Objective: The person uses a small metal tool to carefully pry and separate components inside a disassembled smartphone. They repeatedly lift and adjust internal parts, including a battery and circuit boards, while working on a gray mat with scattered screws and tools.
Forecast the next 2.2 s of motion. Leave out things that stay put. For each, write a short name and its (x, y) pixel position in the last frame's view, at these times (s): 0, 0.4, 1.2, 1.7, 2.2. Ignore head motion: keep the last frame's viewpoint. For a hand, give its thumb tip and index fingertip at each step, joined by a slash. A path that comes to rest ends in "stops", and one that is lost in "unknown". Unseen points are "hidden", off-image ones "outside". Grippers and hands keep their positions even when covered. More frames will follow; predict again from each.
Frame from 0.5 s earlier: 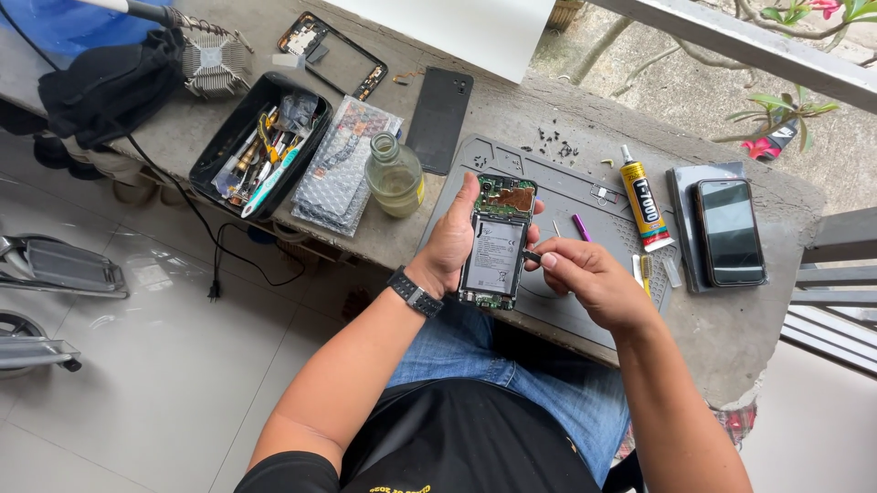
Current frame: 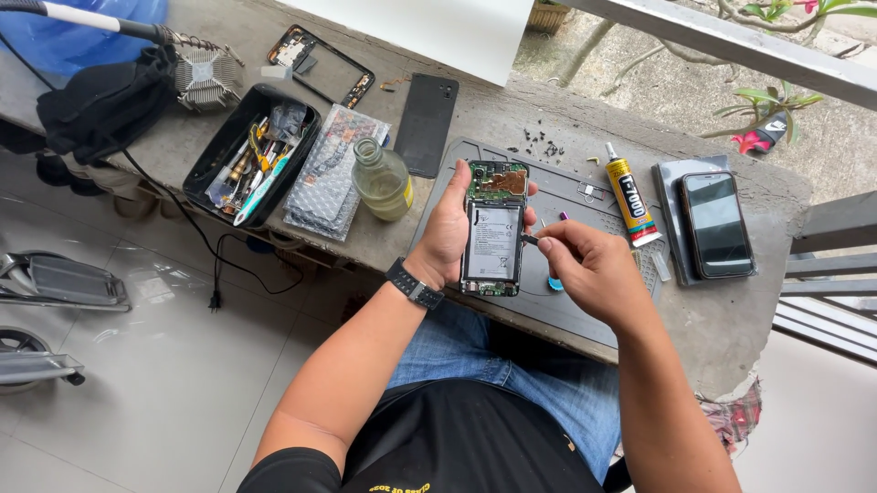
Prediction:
disassembled smartphone with exposed battery: (495, 229) (494, 233) (508, 245) stops
small dark pry tool: (529, 240) (528, 245) (540, 254) stops
left hand: (462, 159)/(535, 192) (456, 164)/(534, 195) (482, 175)/(552, 219) (484, 171)/(555, 220) (493, 187)/(558, 210)
right hand: (547, 244)/(532, 247) (549, 252)/(532, 250) (554, 254)/(552, 268) (553, 250)/(547, 265) (558, 247)/(555, 259)

